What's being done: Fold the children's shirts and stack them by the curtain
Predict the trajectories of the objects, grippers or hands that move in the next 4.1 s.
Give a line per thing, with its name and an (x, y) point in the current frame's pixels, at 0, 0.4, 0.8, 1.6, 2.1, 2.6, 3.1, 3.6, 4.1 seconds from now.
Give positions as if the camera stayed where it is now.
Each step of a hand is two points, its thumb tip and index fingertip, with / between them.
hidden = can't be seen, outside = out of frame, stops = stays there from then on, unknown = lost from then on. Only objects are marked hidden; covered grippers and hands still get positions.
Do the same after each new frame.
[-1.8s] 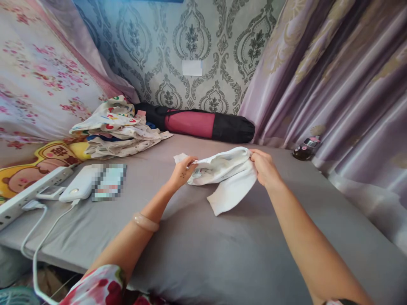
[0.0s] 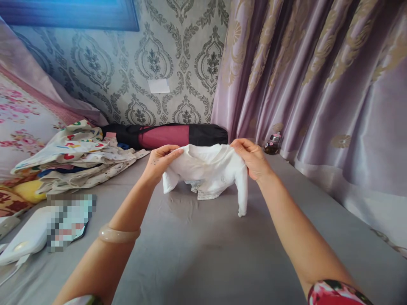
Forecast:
white baby shirt with bear print: (206, 169) (204, 172) (205, 175) (203, 154) (206, 158) (201, 160) (194, 217) (200, 216) (199, 211)
left hand: (184, 151)/(182, 151) (183, 152)/(181, 153) (184, 161)/(183, 163) unknown
right hand: (228, 147)/(225, 150) (221, 159)/(220, 160) (230, 160)/(229, 164) (242, 124)/(238, 128) (235, 124)/(234, 129) (238, 127)/(234, 135) (250, 135)/(244, 141) (221, 175)/(221, 177) (218, 173)/(218, 174)

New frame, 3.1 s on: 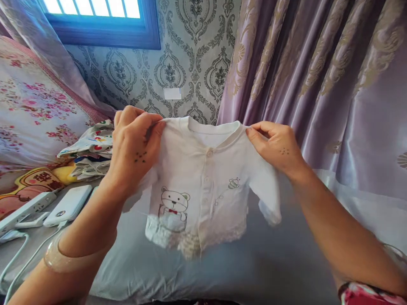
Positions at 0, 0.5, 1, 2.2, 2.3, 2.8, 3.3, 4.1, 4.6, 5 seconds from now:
white baby shirt with bear print: (203, 185) (203, 205) (203, 201) (203, 192) (203, 192) (203, 191) (202, 186) stops
left hand: (164, 126)/(166, 126) (186, 169)/(187, 171) (187, 168)/(187, 169) (194, 165)/(193, 165) (194, 165)/(193, 165) unknown
right hand: (246, 130)/(242, 136) (224, 171)/(224, 174) (221, 171)/(221, 173) (213, 166)/(213, 166) (213, 166)/(213, 166) (227, 165)/(229, 173) (243, 180)/(244, 181) (251, 179)/(252, 181) (255, 177)/(255, 176) (257, 178)/(255, 177)

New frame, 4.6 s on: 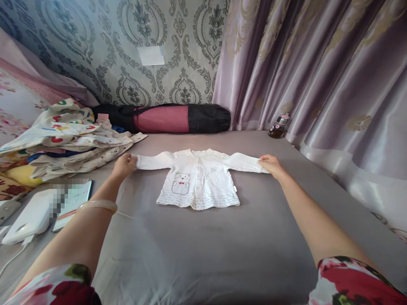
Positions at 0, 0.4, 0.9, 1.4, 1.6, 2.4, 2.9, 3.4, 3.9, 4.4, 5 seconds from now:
left hand: (137, 158)/(135, 159) (139, 162)/(134, 160) (196, 162)/(193, 155) (195, 157)/(191, 151) (195, 159)/(190, 152) (182, 174)/(179, 162) (171, 185)/(166, 179) (169, 190)/(168, 185) (195, 209)/(196, 200) (195, 198)/(190, 205) (197, 202)/(196, 203)
right hand: (259, 162)/(258, 160) (261, 163)/(258, 162) (206, 162)/(210, 156) (206, 159)/(210, 152) (207, 158)/(211, 152) (229, 160)/(228, 156) (231, 185)/(231, 178) (232, 190)/(230, 184) (206, 208)/(200, 205) (210, 206)/(202, 204) (210, 190)/(213, 200)

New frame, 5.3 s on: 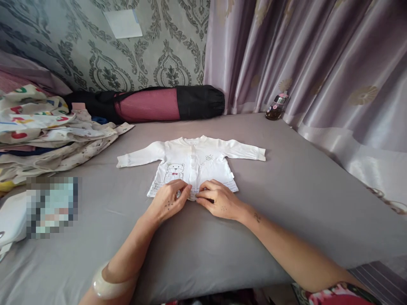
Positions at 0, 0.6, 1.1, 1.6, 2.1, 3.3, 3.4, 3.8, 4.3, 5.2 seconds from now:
left hand: (191, 186)/(188, 194) (203, 193)/(204, 177) (204, 194)/(206, 179) (202, 189)/(194, 172) (199, 189)/(180, 170) (200, 179)/(195, 175) (203, 172)/(199, 172) (224, 165)/(221, 156) (221, 160)/(221, 156) (222, 154)/(219, 140)
right hand: (197, 199)/(195, 201) (201, 169)/(201, 159) (197, 145)/(203, 138) (182, 150)/(182, 143) (172, 145)/(176, 138) (234, 185)/(225, 183) (243, 166)/(237, 168) (256, 152)/(260, 150) (249, 123)/(246, 125) (248, 119)/(243, 120)

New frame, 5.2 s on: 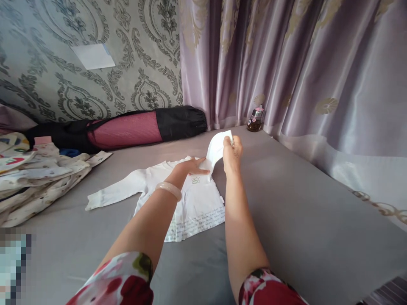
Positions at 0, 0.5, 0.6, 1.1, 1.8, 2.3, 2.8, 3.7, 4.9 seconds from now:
right hand: (228, 138)/(223, 139) (212, 139)/(210, 141) (210, 139)/(208, 141) (166, 169)/(167, 171) (172, 180)/(176, 170) (197, 168)/(201, 159) (190, 167)/(191, 157) (181, 165)/(187, 157) (164, 177)/(167, 168)

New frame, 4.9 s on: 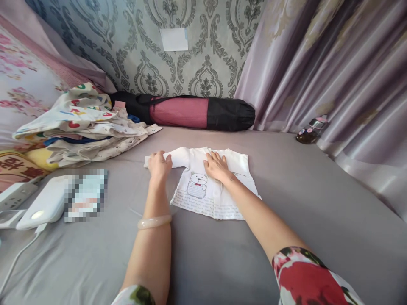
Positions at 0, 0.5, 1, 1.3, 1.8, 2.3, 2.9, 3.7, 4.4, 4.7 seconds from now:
left hand: (169, 156)/(165, 154) (156, 163)/(145, 162) (153, 147)/(148, 147) (162, 137)/(159, 139) (210, 142)/(210, 146) (195, 161)/(198, 152) (211, 162)/(212, 156) (208, 162)/(205, 154) (204, 161)/(198, 155) (200, 158)/(195, 154)
right hand: (205, 161)/(207, 155) (190, 159)/(190, 156) (183, 159)/(189, 153) (182, 157)/(190, 151) (232, 152)/(220, 156) (225, 158)/(224, 157) (219, 162)/(215, 153) (218, 162)/(218, 155) (225, 160)/(229, 156) (225, 160)/(229, 156)

